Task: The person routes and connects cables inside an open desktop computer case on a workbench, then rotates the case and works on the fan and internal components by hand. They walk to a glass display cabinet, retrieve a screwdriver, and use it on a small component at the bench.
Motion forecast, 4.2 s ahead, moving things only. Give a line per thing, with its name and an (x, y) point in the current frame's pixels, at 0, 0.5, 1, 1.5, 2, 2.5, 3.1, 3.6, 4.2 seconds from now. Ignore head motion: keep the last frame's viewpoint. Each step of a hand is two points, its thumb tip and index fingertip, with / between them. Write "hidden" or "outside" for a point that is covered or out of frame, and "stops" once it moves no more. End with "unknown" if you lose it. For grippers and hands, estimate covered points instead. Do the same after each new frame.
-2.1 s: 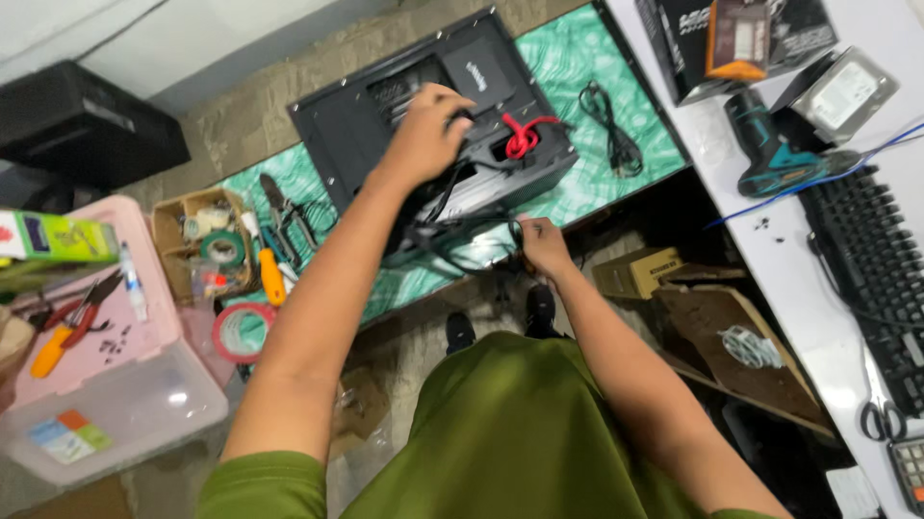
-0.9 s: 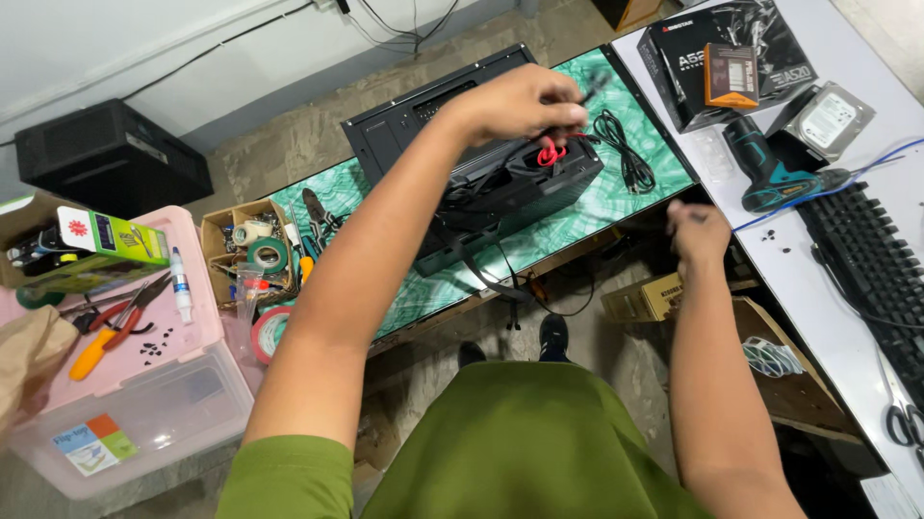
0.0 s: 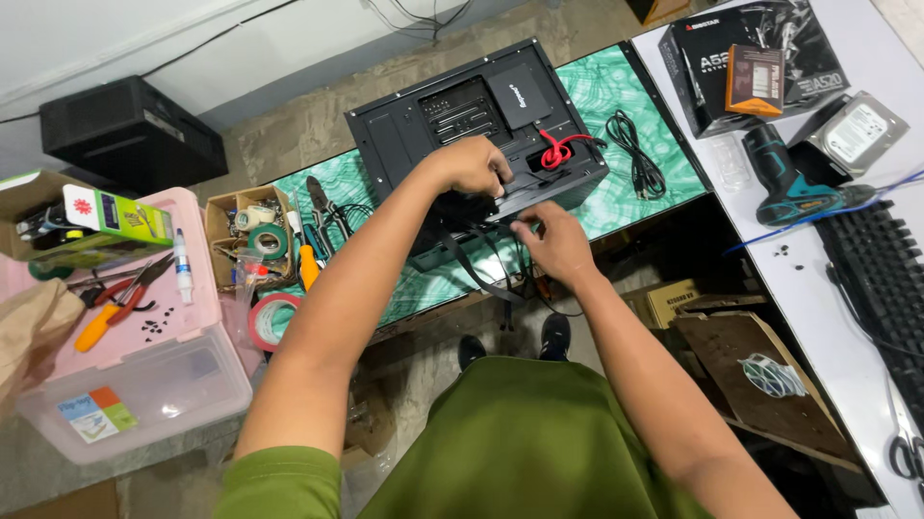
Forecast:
black SATA power cable: (513, 221) (520, 206) (516, 171) (519, 174) (521, 179) (505, 229) (530, 188) (575, 196) (608, 164)
left hand: (497, 195)/(506, 179) (487, 203)/(513, 203) (480, 177)/(481, 177) (489, 160)/(489, 161) (497, 159)/(497, 159) (501, 162)/(501, 162) (495, 220)/(497, 226) (484, 184)/(478, 189) (514, 203)/(516, 200)
right hand: (512, 226)/(523, 217) (536, 199)/(541, 196) (532, 196)/(550, 187) (577, 229)/(564, 231) (507, 242)/(511, 224) (515, 246)/(520, 235) (566, 179)/(574, 184) (666, 205)/(644, 194) (740, 90)/(731, 85)

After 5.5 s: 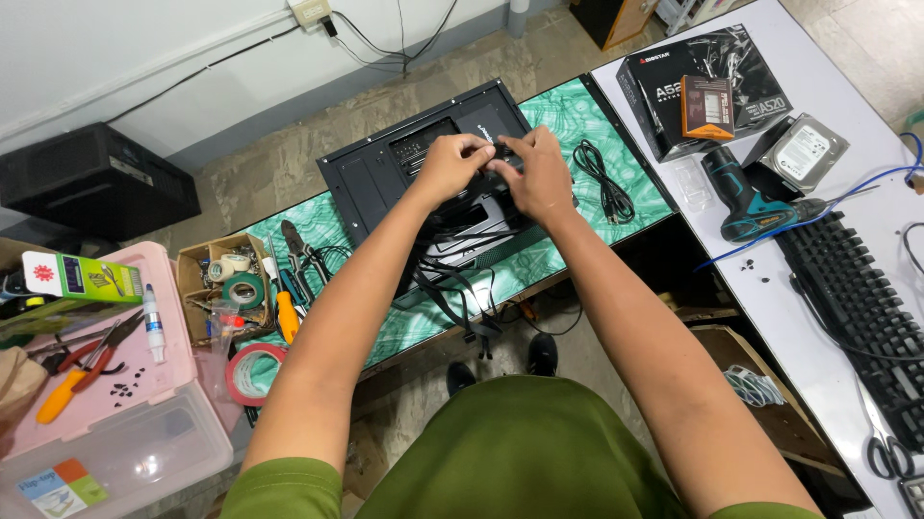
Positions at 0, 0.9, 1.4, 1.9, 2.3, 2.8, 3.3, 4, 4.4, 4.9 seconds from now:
black SATA power cable: (491, 185) (493, 184) (500, 220) (501, 219) (504, 223) (499, 232) (497, 271) (505, 277) stops
left hand: (490, 151)/(490, 151) (491, 140)/(493, 140) (480, 130)/(475, 104) (480, 140)/(479, 115) (481, 141)/(479, 116) (480, 142)/(479, 115) (476, 142)/(477, 118) stops
right hand: (494, 168)/(504, 139) (491, 160)/(510, 138) (499, 171)/(509, 168) (497, 168)/(502, 157) (502, 176)/(499, 170) (505, 179)/(497, 171) (500, 174)/(503, 170) (501, 178)/(508, 173) stops

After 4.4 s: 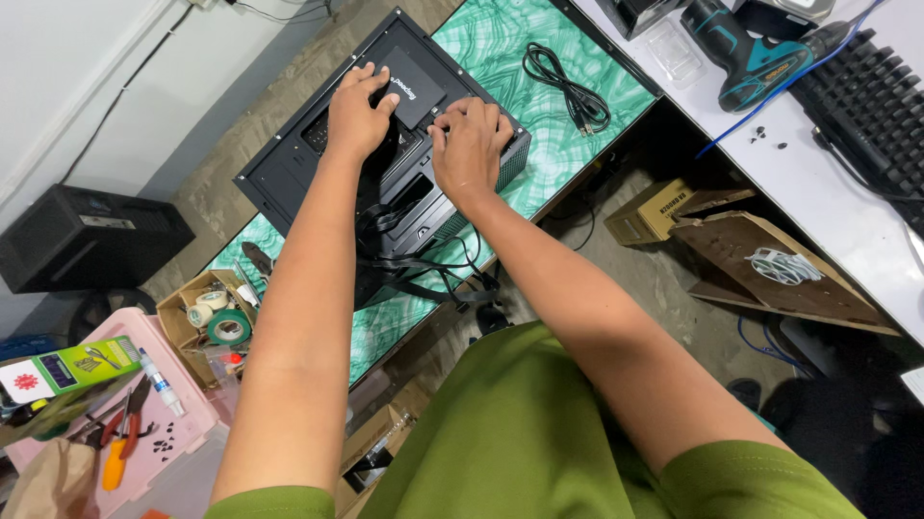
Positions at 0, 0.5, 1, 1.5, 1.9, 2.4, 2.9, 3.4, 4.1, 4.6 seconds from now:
black SATA power cable: (472, 248) (475, 252) (470, 211) (462, 221) (467, 219) (476, 230) (477, 232) (477, 238) (475, 226) (467, 195)
left hand: (394, 100)/(386, 72) (393, 99)/(384, 69) (422, 91)/(429, 69) (422, 108)/(424, 108) (401, 118)/(419, 115) (394, 97)/(387, 67) (398, 95)/(393, 74) (399, 84)/(375, 48) (401, 86)/(384, 56) (391, 66)/(385, 51)
right hand: (432, 132)/(438, 130) (434, 137)/(444, 125) (472, 109)/(473, 105) (431, 135)/(447, 116) (437, 127)/(445, 122) (427, 133)/(439, 135) (426, 136)/(440, 140) (426, 136)/(437, 136) (423, 129)/(431, 128) (444, 117)/(455, 114)

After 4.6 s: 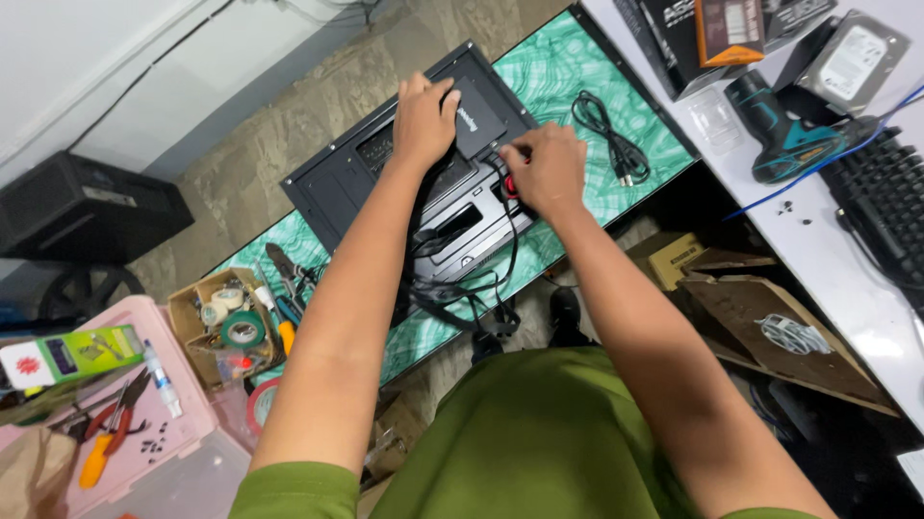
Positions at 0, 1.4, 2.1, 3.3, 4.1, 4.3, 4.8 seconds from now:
left hand: (456, 96)/(451, 81) (442, 128)/(445, 97) (467, 114)/(455, 86) (351, 224)/(328, 208) (358, 229)/(334, 211) stops
right hand: (503, 153)/(514, 151) (490, 148)/(502, 147) (493, 148)/(501, 148) (510, 184)/(526, 160) (516, 175)/(520, 169) (541, 180)/(518, 172) (522, 167)/(523, 161)

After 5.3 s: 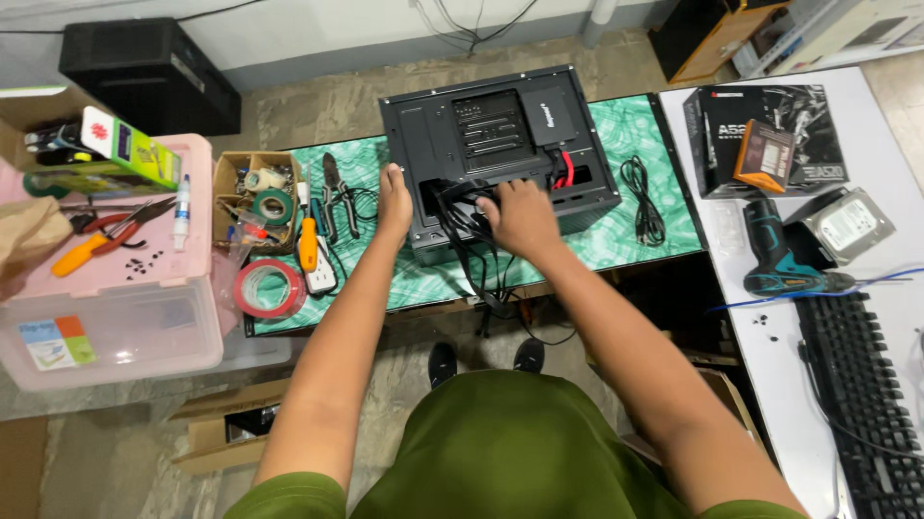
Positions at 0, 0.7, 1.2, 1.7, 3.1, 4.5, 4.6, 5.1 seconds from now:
black desktop computer case: (498, 159) (499, 162) (509, 163) (491, 189) (549, 185) (512, 186) (515, 182) (515, 175)
left hand: (392, 160)/(394, 158) (399, 201)/(404, 210) (416, 197)/(447, 201) (356, 154)/(341, 151) (521, 211)/(471, 155) (476, 90)/(426, 79) (473, 84)/(423, 74) (480, 106)/(451, 69)
right hand: (479, 201)/(499, 195) (485, 192)/(503, 195) (505, 188)/(512, 201) (574, 151)/(564, 177) (624, 191)/(615, 179) (595, 152)/(584, 164) (602, 148)/(602, 147) (551, 254)/(544, 255)

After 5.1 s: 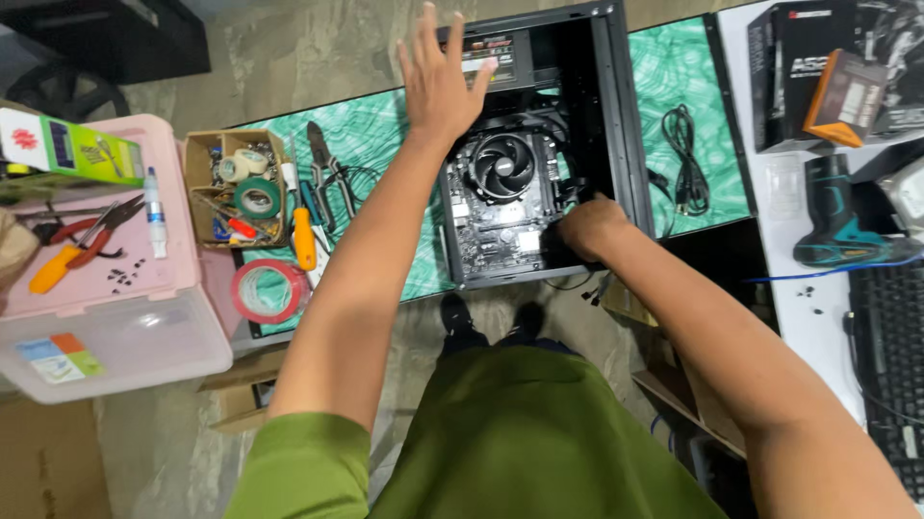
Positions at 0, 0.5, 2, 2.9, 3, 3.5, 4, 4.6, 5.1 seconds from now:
black desktop computer case: (537, 148) (537, 147) (522, 136) stops
left hand: (493, 61)/(453, 12) (542, 94)/(538, 4) (494, 91)/(446, 10) (493, 93)/(443, 8) (493, 94)/(443, 9) (491, 92)/(449, 24) stops
right hand: (578, 237)/(568, 234) (573, 248)/(565, 243) (598, 168)/(596, 164) (624, 205)/(623, 202) (623, 195)/(627, 199) (626, 184)/(628, 193) (628, 199)/(622, 202) (617, 190)/(620, 193) (608, 195)/(611, 198)

